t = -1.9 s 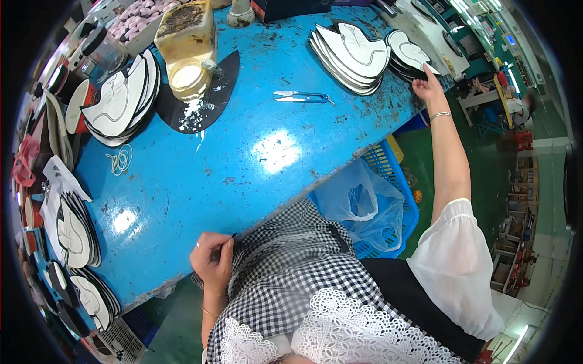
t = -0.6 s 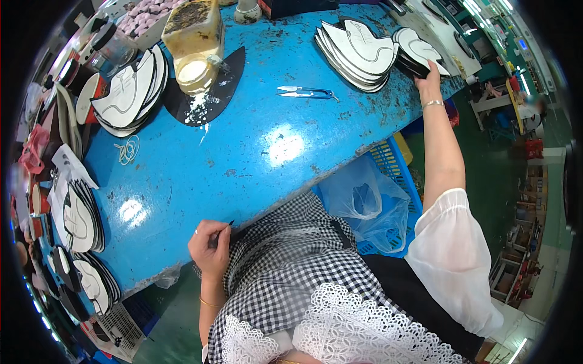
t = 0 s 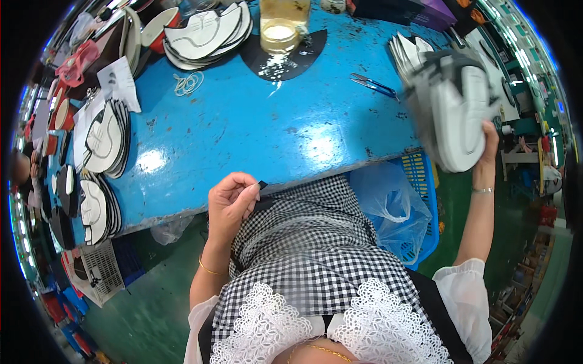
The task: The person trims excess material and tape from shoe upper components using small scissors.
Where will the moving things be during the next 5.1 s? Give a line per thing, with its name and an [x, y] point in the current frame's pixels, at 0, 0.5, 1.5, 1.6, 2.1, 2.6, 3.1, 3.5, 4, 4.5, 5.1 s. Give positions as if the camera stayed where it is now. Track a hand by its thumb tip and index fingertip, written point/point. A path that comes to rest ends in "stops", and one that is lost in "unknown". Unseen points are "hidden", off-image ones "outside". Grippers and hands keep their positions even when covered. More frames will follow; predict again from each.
small blue-handled scissors: [373, 86] [373, 86] [373, 86] [373, 86] [373, 86] [371, 86] [351, 120] [313, 170] [303, 160] [293, 140] [262, 185]
long black tape strip: [261, 186] [203, 260] [221, 182] [221, 181] [206, 183] [240, 128] [279, 160] [280, 158] [278, 152] [270, 142] [182, 127]
stack of white-lined shoe uppers: [451, 116] [258, 164] [255, 173] [255, 173] [284, 157] stops
black shoe upper with white lining: [460, 116] [254, 160] [250, 171] [251, 170] [281, 154] stops
left hand: [251, 187]/[252, 188] [193, 213]/[195, 217] [217, 185]/[218, 187] [218, 183]/[218, 186] [197, 184]/[199, 185] [251, 151]/[249, 141] [279, 174]/[280, 169] [276, 160]/[270, 148] [265, 148]/[261, 143] [260, 151]/[264, 144] [214, 71]/[216, 69]
right hand: [477, 122]/[467, 112] [242, 153]/[223, 148] [309, 187]/[308, 157] [308, 180]/[305, 151] [332, 128]/[325, 116] [366, 87]/[374, 84] [346, 125]/[347, 123] [321, 170]/[317, 159] [312, 160]/[309, 150] [291, 150]/[301, 132] [288, 172]/[280, 159]

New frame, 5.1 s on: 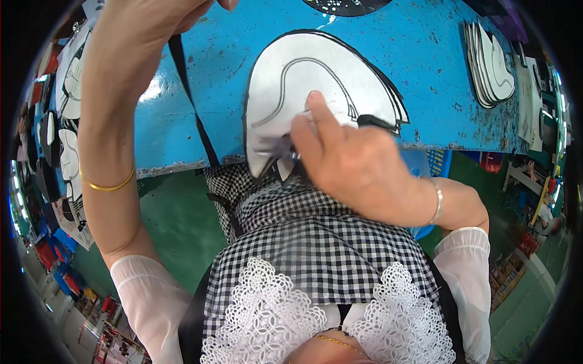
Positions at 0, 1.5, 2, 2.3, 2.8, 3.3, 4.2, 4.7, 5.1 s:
small blue-handled scissors: [287, 147] [335, 101] [339, 87] [298, 153] [327, 141] [358, 127] [328, 85] [291, 147] [407, 109]
long black tape strip: [179, 59] [304, 94] [297, 79] [205, 104] [296, 97] [305, 110] [293, 90] [288, 37] [193, 145]
black shoe upper with white lining: hidden [311, 115] [311, 115] [311, 115] [431, 80] [413, 68] [413, 68] [413, 68] hidden
black shoe upper with white lining: hidden hidden hidden hidden [323, 109] [323, 109] [323, 109] [323, 109] [372, 53]
left hand: outside [292, 92]/[289, 88] [294, 93]/[294, 85] [266, 11]/[264, 15] [307, 110]/[299, 107] [296, 104]/[288, 92] [278, 96]/[284, 86] [266, 45]/[271, 44] [266, 40]/[274, 28]
right hand: [326, 138]/[319, 118] [343, 111]/[346, 94] [338, 106]/[351, 83] [327, 144]/[311, 122] [465, 91]/[455, 80] [371, 125]/[367, 110] [330, 99]/[344, 75] [321, 145]/[313, 124] [399, 69]/[380, 45]

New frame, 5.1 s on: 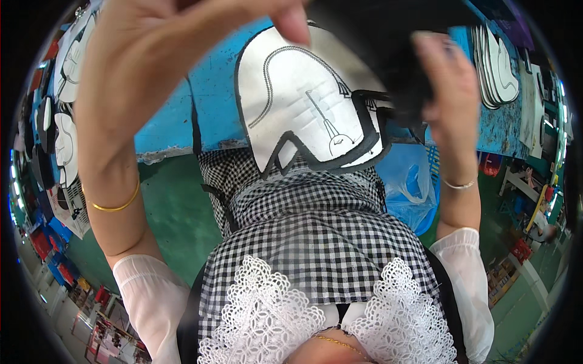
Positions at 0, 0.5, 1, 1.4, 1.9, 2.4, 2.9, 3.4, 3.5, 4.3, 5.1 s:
small blue-handled scissors: [413, 107] [488, 100] [354, 121] [347, 87] [344, 96] [392, 58] [499, 107] [353, 117] [359, 121] [337, 78] [480, 105]
long black tape strip: [194, 114] [307, 95] [301, 87] [299, 81] [287, 60] [173, 69] [314, 102] [310, 93] [308, 92] [294, 76] [347, 15]
black shoe upper with white lining: [392, 44] [427, 55] [427, 55] [427, 55] [427, 55] [427, 55] hidden hidden hidden hidden hidden
black shoe upper with white lining: [308, 100] [308, 100] [308, 100] [308, 100] [308, 100] [324, 35] [430, 59] [430, 59] [430, 59] [430, 59] hidden
black shoe upper with white lining: hidden hidden hidden hidden hidden [319, 102] [319, 102] [319, 102] [319, 102] [319, 102] [447, 69]
left hand: [289, 9]/outside [307, 106]/[306, 99] [294, 89]/[284, 81] [289, 80]/[285, 72] [283, 74]/[277, 65] outside [322, 117]/[317, 112] [302, 95]/[295, 83] [298, 93]/[290, 82] [294, 87]/[290, 76] [325, 6]/[325, 4]
right hand: [415, 65]/[397, 40] [476, 104]/[475, 94] [361, 117]/[351, 104] [343, 93]/[346, 73] [344, 105]/[344, 82] [372, 71]/[364, 55] [491, 105]/[484, 98] [370, 118]/[364, 102] [370, 118]/[363, 102] [337, 92]/[348, 71] [471, 85]/[459, 71]

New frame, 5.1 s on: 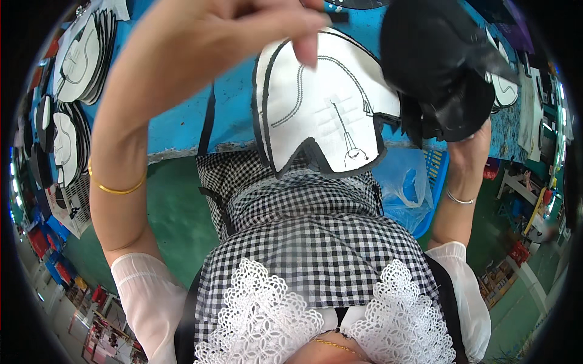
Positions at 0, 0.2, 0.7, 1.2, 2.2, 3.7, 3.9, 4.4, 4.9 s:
small blue-handled scissors: [478, 104] [497, 111] [359, 124] [350, 100] [344, 91] hidden [348, 107] [341, 94] [323, 78]
long black tape strip: [335, 17] [328, 102] [325, 100] [318, 88] [306, 81] [303, 93] [306, 91] [301, 86] [293, 73]
left hand: [312, 8]/[312, 6] [335, 112]/[325, 107] [323, 97]/[318, 85] [312, 85]/[305, 79] [301, 90]/[294, 82] [305, 101]/[303, 94] [304, 95]/[299, 85] [292, 78]/[283, 74] [286, 78]/[282, 72]
right hand: [468, 83]/[455, 70] [486, 106]/[481, 97] [370, 128]/[371, 115] [357, 110]/[358, 95] [338, 106]/[353, 83] [442, 94]/[439, 87] [363, 107]/[362, 96] [345, 102]/[341, 85] [322, 83]/[337, 65]

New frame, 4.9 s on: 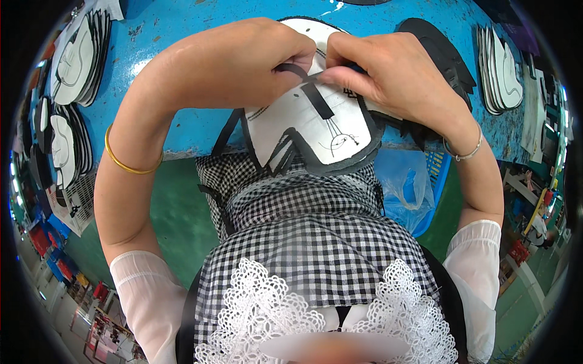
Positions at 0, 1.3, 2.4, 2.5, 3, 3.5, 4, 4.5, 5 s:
small blue-handled scissors: [326, 76] [469, 108] [351, 82] [347, 82] [293, 142] [333, 130] [371, 120] [347, 114] [346, 85]
long black tape strip: [295, 70] [325, 103] [309, 76] [308, 75] [218, 81] [313, 79] [316, 101] [314, 88] [311, 78]
black shoe upper with white lining: [315, 100] [434, 80] [435, 56] [435, 56] [435, 56] [435, 56] hidden hidden hidden
black shoe upper with white lining: hidden [318, 104] [318, 104] [318, 104] [318, 104] [454, 85] [435, 70] stops
left hand: [288, 76]/[283, 69] [324, 111]/[322, 101] [298, 81]/[296, 74] [296, 81]/[295, 72] outside [322, 97]/[317, 90] [316, 105]/[315, 97] [303, 84]/[301, 73] [299, 81]/[301, 71]
right hand: [326, 82]/[342, 63] [457, 113]/[457, 99] [346, 95]/[362, 75] [341, 95]/[357, 75] [330, 133]/[324, 112] [488, 107]/[480, 88] [384, 119]/[386, 106] [356, 119]/[353, 105] [341, 98]/[355, 76]

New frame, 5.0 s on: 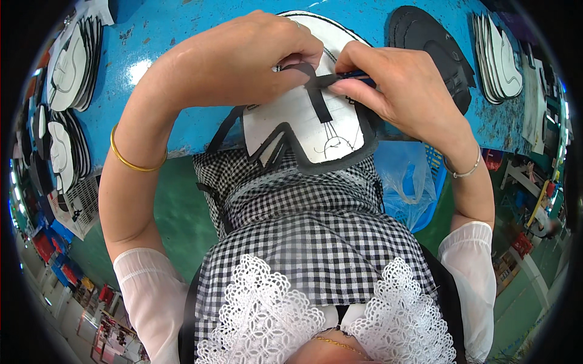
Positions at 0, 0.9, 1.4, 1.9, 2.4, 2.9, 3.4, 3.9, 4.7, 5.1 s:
small blue-handled scissors: [341, 78] [349, 112] [503, 111] [344, 114] [385, 90] [390, 82] [350, 126] [344, 91] [348, 77] [352, 82]
long black tape strip: [304, 72] [163, 62] [312, 98] [311, 87] [311, 85] [319, 96] [318, 98] [308, 78] [301, 66] [297, 65]
black shoe upper with white lining: [313, 100] [309, 81] [431, 53] stops
left hand: [293, 75]/[294, 65] outside [315, 114]/[314, 109] [308, 81]/[301, 69] [309, 80]/[302, 71] [316, 105]/[320, 96] [313, 102]/[304, 88] [301, 72]/[292, 62] [300, 75]/[292, 65] [296, 76]/[294, 67]
right hand: [336, 91]/[351, 68] [338, 103]/[331, 80] [498, 109]/[490, 98] [359, 120]/[358, 107] [369, 103]/[372, 91] [379, 89]/[382, 86] [357, 123]/[358, 111] [351, 99]/[352, 84] [340, 88]/[355, 73] [341, 104]/[358, 80]

